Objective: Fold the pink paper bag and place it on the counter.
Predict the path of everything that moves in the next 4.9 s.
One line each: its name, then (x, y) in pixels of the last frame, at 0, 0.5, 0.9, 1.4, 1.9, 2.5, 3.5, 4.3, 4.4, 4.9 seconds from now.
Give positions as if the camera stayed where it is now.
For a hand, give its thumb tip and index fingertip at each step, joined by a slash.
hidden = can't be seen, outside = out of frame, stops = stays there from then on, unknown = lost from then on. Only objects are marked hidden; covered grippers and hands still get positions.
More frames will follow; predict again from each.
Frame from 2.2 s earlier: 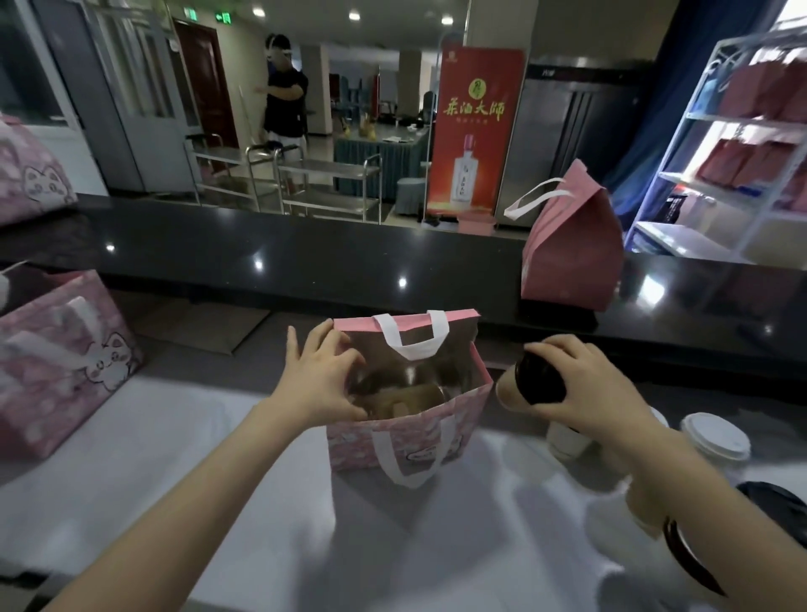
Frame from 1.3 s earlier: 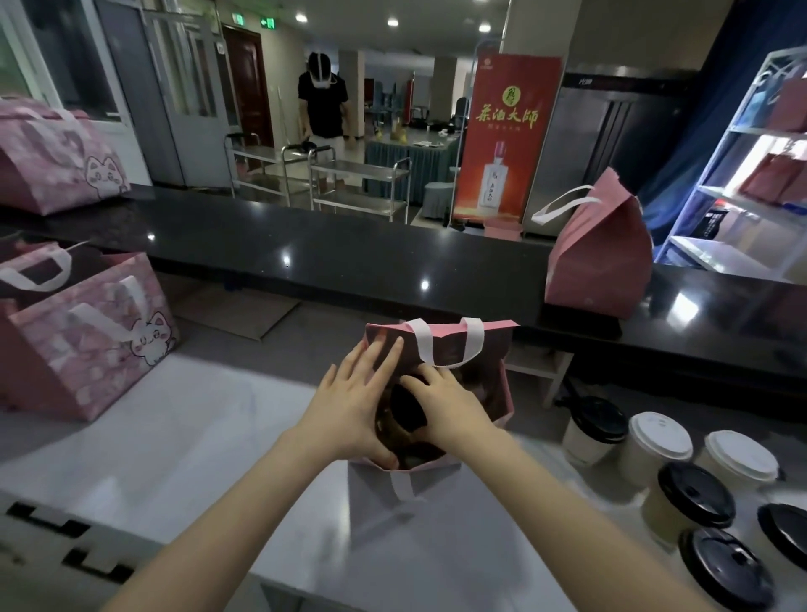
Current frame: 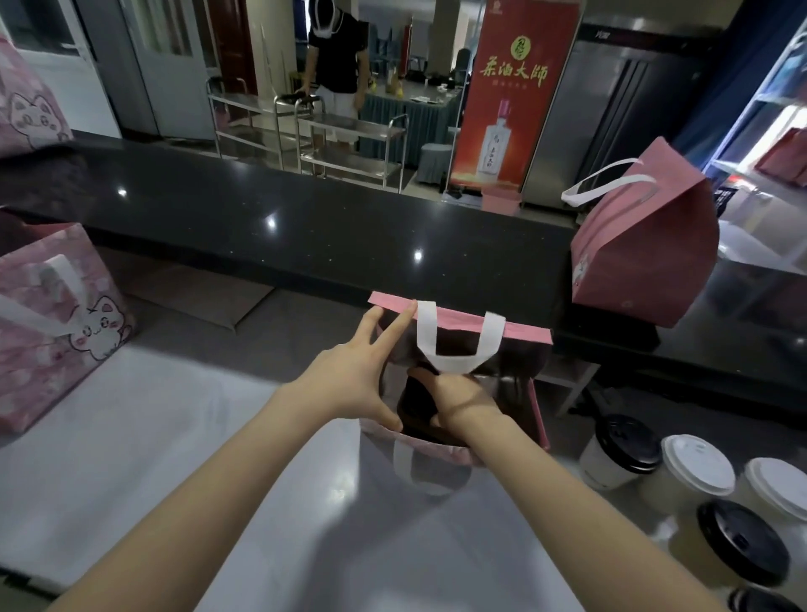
pink cat-print bag with white handles: (456, 394) (461, 399) (447, 394) (408, 380) (381, 372) (416, 376) (458, 397) (460, 408) (460, 408) (454, 402)
white paper cup with black lid: (618, 453) (618, 453) (618, 453) (616, 455) (592, 452) (597, 341) (475, 405) (462, 423) (462, 424) (468, 423)
left hand: (401, 427)/(417, 300) (403, 408)/(415, 295) (411, 349)/(408, 276) (437, 342)/(437, 320) (438, 416)/(454, 356) (457, 424)/(461, 331) (433, 447)/(433, 325) (422, 444)/(426, 321) (422, 443)/(424, 320) (434, 426)/(433, 311)
right hand: (428, 402)/(416, 378) (411, 396)/(395, 360) (426, 404)/(414, 364) (635, 438)/(627, 410) (625, 472)/(607, 410) (649, 393)/(651, 290) (485, 422)/(470, 362) (474, 437)/(456, 375) (474, 433)/(454, 376) (460, 410)/(467, 376)

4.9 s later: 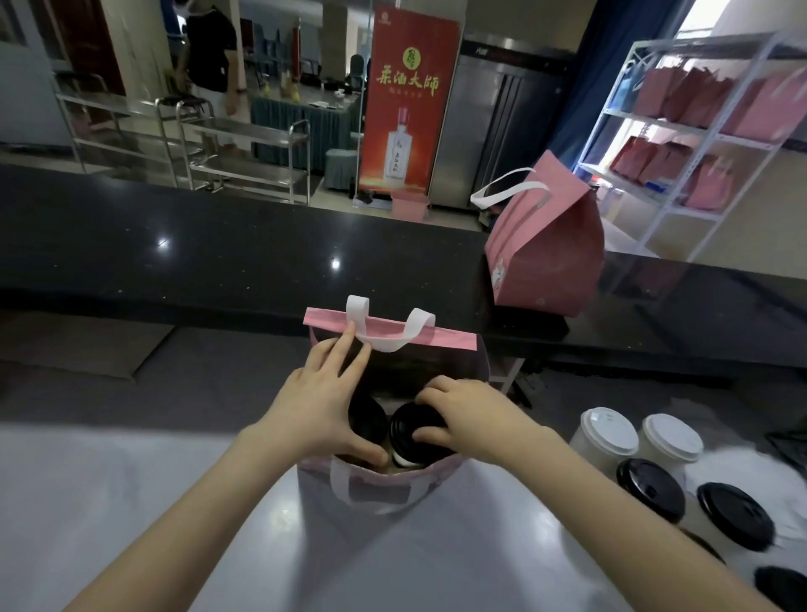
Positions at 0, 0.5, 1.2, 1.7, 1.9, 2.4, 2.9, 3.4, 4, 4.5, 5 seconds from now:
pink cat-print bag with white handles: (393, 410) (412, 417) (376, 414) stops
white paper napkins: hidden hidden hidden outside outside (736, 493) (729, 506) (757, 489) outside outside (570, 539)
left hand: (388, 452)/(371, 333) (428, 441)/(412, 348) (651, 456)/(634, 437) outside outside (729, 471)/(728, 461) (720, 478)/(726, 470) (756, 473)/(763, 454) outside outside (576, 511)/(548, 491)
right hand: (411, 429)/(412, 392) (544, 426)/(539, 421) (743, 476)/(712, 455) outside outside (772, 486)/(767, 455) (751, 494)/(752, 468) (767, 491)/(761, 482) outside (804, 523)/outside (560, 521)/(546, 480)

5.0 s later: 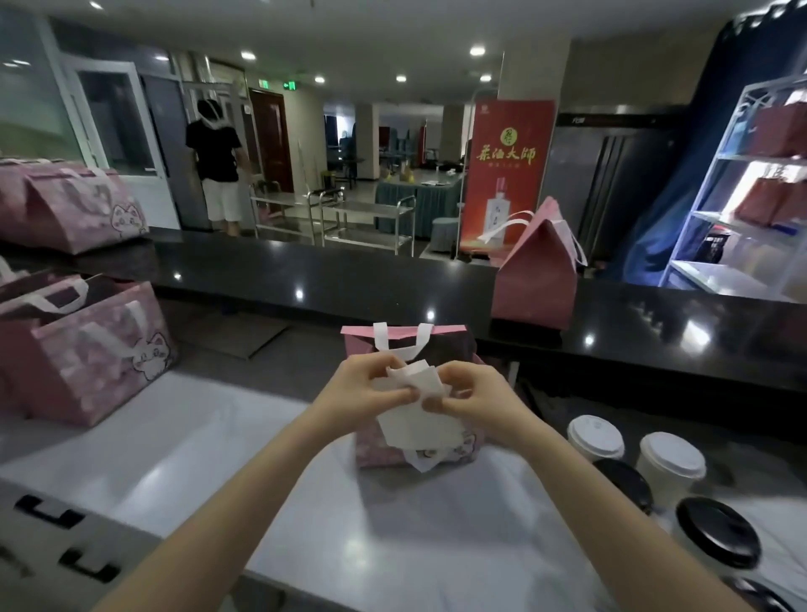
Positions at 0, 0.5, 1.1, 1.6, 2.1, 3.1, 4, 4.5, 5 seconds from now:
pink cat-print bag with white handles: (410, 401) (432, 416) (425, 414) (416, 406) (435, 400) stops
white paper napkins: (416, 410) (422, 329) (397, 392) (414, 373) stops
black wrapped straws: hidden hidden hidden hidden hidden outside outside (796, 535) (488, 424)
left hand: (421, 393)/(411, 384) (378, 356)/(382, 336) (381, 394)/(392, 331) (422, 356)/(422, 339) (711, 454)/(713, 445) outside outside (753, 507)/(778, 510) (469, 424)/(479, 416)
right hand: (420, 406)/(419, 384) (451, 320)/(445, 318) (409, 401)/(409, 389) (469, 366)/(469, 366) outside outside outside outside/(798, 525) (507, 432)/(489, 408)

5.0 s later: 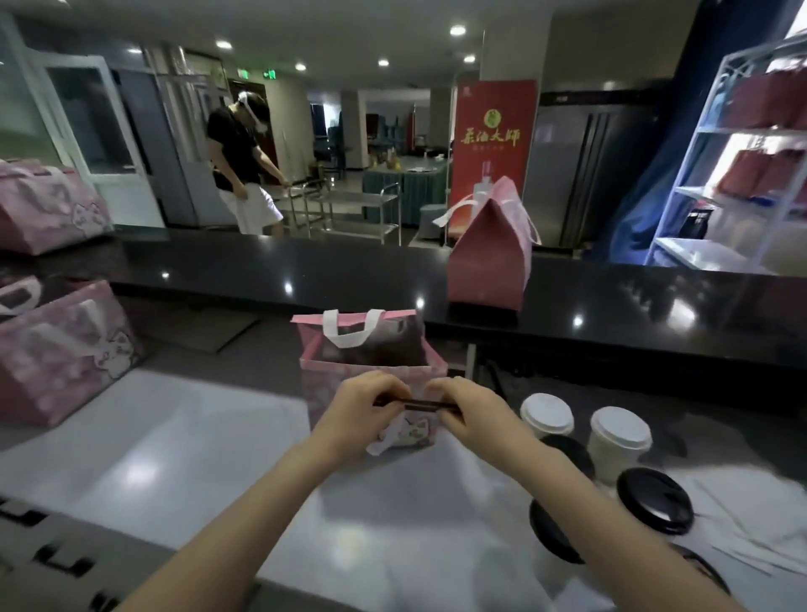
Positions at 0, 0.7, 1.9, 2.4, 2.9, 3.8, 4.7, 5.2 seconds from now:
pink cat-print bag with white handles: (372, 379) (366, 391) (374, 385) (372, 392) (370, 399) (369, 401) stops
black wrapped straws: (420, 405) (349, 349) hidden hidden hidden hidden hidden hidden
left hand: (402, 406)/(410, 398) (319, 356)/(324, 322) (337, 341)/(337, 301) (335, 347)/(341, 320) (325, 346)/(329, 341) (345, 347)/(351, 339) (353, 364)/(359, 354) (324, 349)/(323, 348)
right hand: (438, 412)/(422, 389) (385, 348)/(372, 343) (369, 334)/(379, 303) (399, 358)/(391, 321) (410, 356)/(404, 350) (396, 357)/(395, 338) (387, 351)/(370, 346) (425, 355)/(420, 355)

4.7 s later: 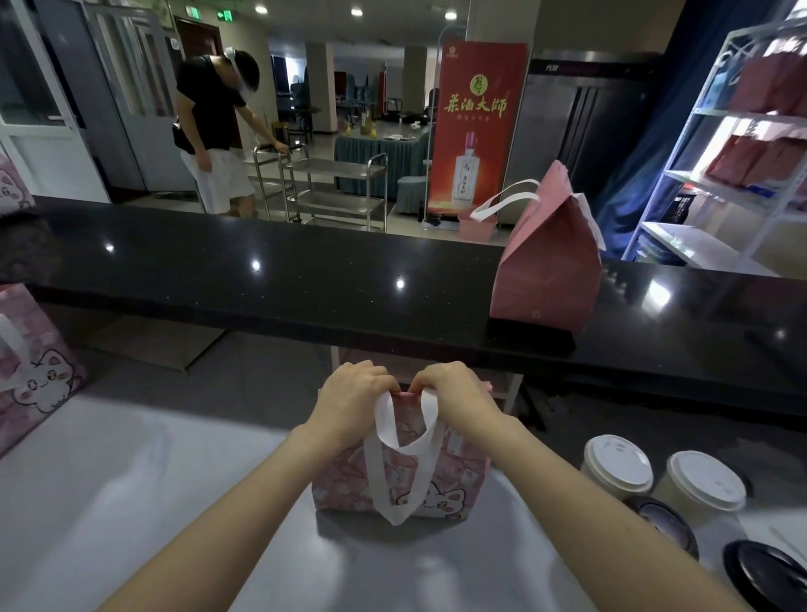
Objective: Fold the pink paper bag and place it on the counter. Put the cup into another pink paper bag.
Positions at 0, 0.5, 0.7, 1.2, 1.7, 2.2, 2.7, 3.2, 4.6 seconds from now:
pink cat-print bag with white handles: (401, 454) (403, 451) (386, 450) (349, 473) (326, 478) (255, 399) (375, 260) (443, 266) (440, 246)
left hand: (386, 410)/(394, 398) (347, 393)/(344, 389) (326, 399)/(322, 397) (339, 502)/(328, 493) (308, 611)/(278, 515) (244, 533)/(197, 447) (353, 323)/(331, 246) (405, 299)/(402, 240) outside
right hand: (433, 395)/(407, 387) (479, 398)/(471, 397) (456, 391)/(448, 370) (349, 559)/(366, 470) (349, 605)/(365, 496) (320, 504)/(326, 402) (398, 320)/(431, 232) (456, 309)/(474, 245) (137, 421)/(127, 410)

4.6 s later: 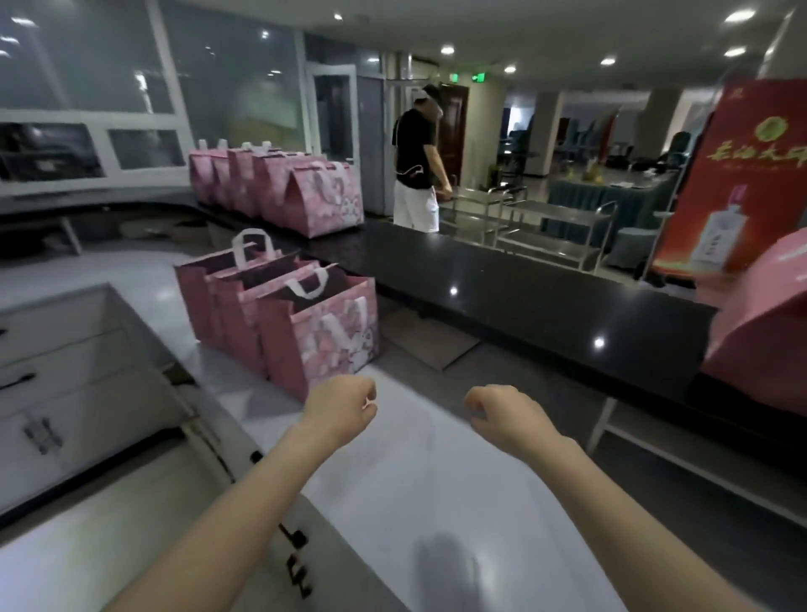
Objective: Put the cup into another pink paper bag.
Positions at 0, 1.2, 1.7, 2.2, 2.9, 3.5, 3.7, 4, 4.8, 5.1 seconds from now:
pink cat-print bag with white handles: (322, 331) (359, 365) (589, 516) (758, 578) (779, 601) outside outside (781, 605) (801, 601) (797, 608)
brown paper cup with black lid: outside outside outside outside outside outside outside outside outside (719, 584)
left hand: (373, 396)/(373, 390) (331, 344)/(329, 335) (575, 502)/(573, 464) (751, 531)/(755, 497) (774, 601)/(783, 482) (776, 581)/outside (768, 594)/outside (770, 583)/outside (723, 533)/(785, 455) (707, 534)/(789, 466)
right hand: (476, 412)/(464, 399) (375, 370)/(374, 362) (632, 595)/(642, 578) outside outside outside outside outside outside/(746, 563) outside/(704, 538)

